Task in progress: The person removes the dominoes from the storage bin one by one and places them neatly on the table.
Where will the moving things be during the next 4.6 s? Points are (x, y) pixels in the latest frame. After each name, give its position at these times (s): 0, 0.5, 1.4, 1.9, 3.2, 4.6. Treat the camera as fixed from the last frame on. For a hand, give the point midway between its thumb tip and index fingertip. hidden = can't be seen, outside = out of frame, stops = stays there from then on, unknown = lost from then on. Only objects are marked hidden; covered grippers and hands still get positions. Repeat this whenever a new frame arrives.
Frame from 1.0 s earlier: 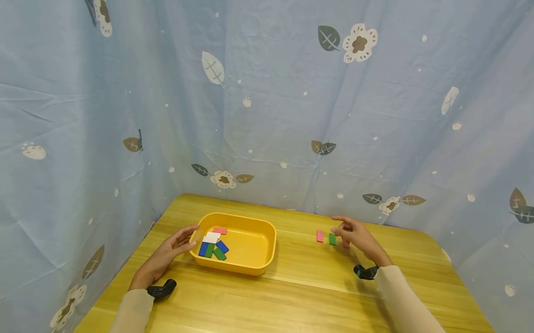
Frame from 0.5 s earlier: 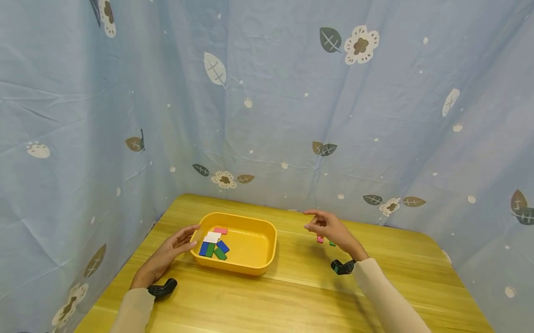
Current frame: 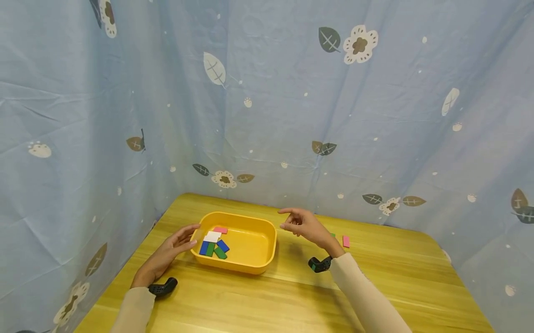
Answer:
green domino: (220, 253) (220, 253) (220, 253) (221, 254) (226, 238) (293, 226)
right hand: (277, 219) (245, 227) (218, 246) (217, 255) (222, 241) (291, 227)

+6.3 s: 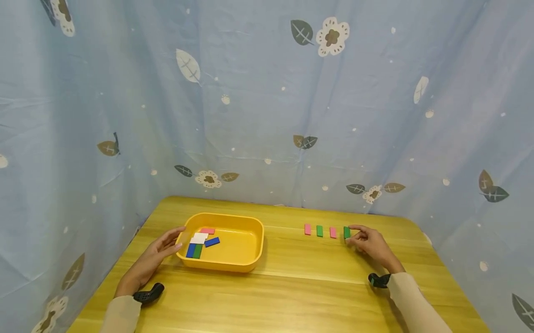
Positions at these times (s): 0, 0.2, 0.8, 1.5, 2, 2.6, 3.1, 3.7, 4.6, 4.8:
right hand: (346, 234) (345, 234) (342, 233) (343, 233) (331, 222) (298, 215) (266, 217) (235, 223) (213, 232) (212, 235)

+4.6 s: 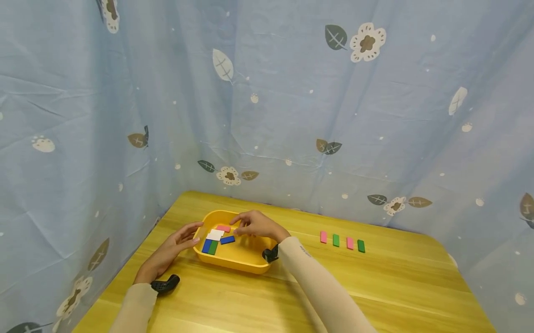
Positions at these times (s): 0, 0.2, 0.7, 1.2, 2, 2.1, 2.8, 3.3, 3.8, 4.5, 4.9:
blue domino: (227, 240) (227, 240) (227, 240) (227, 243) (227, 244) (228, 244) (231, 238) (253, 226) (279, 222) (315, 230) (342, 235)
right hand: (230, 230) (229, 233) (230, 241) (232, 248) (226, 245) (225, 245) (230, 239) (250, 228) (276, 223) (313, 231) (340, 236)

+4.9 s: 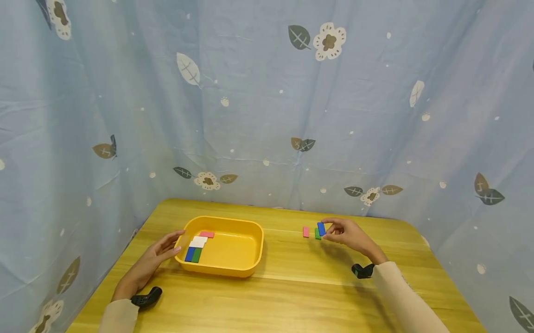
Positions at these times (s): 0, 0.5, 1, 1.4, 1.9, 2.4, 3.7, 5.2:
blue domino: (321, 229) (340, 233) (355, 239) (358, 241) (353, 238) stops
right hand: (320, 230) (339, 234) (353, 240) (356, 241) (351, 238) (352, 237) (303, 212) (221, 219)

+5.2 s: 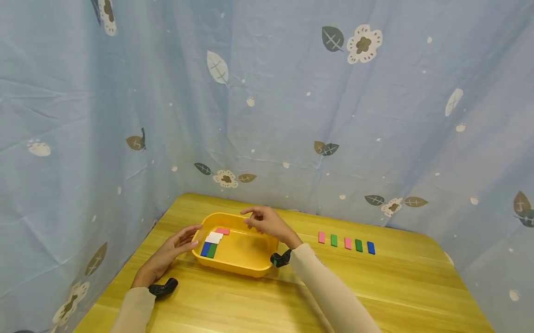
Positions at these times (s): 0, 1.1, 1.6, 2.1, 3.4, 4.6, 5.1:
pink domino: (223, 231) (223, 231) (222, 230) (223, 234) (241, 224) (308, 243) (323, 253)
right hand: (240, 218) (223, 229) (223, 234) (224, 239) (238, 226) (304, 244) (320, 255)

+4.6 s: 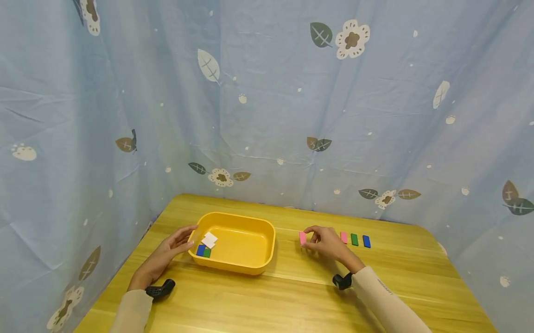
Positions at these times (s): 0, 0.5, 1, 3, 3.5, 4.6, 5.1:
pink domino: (303, 239) (318, 248) stops
right hand: (300, 240) (315, 250) (318, 253) (274, 217) (248, 216) (215, 229) (210, 239)

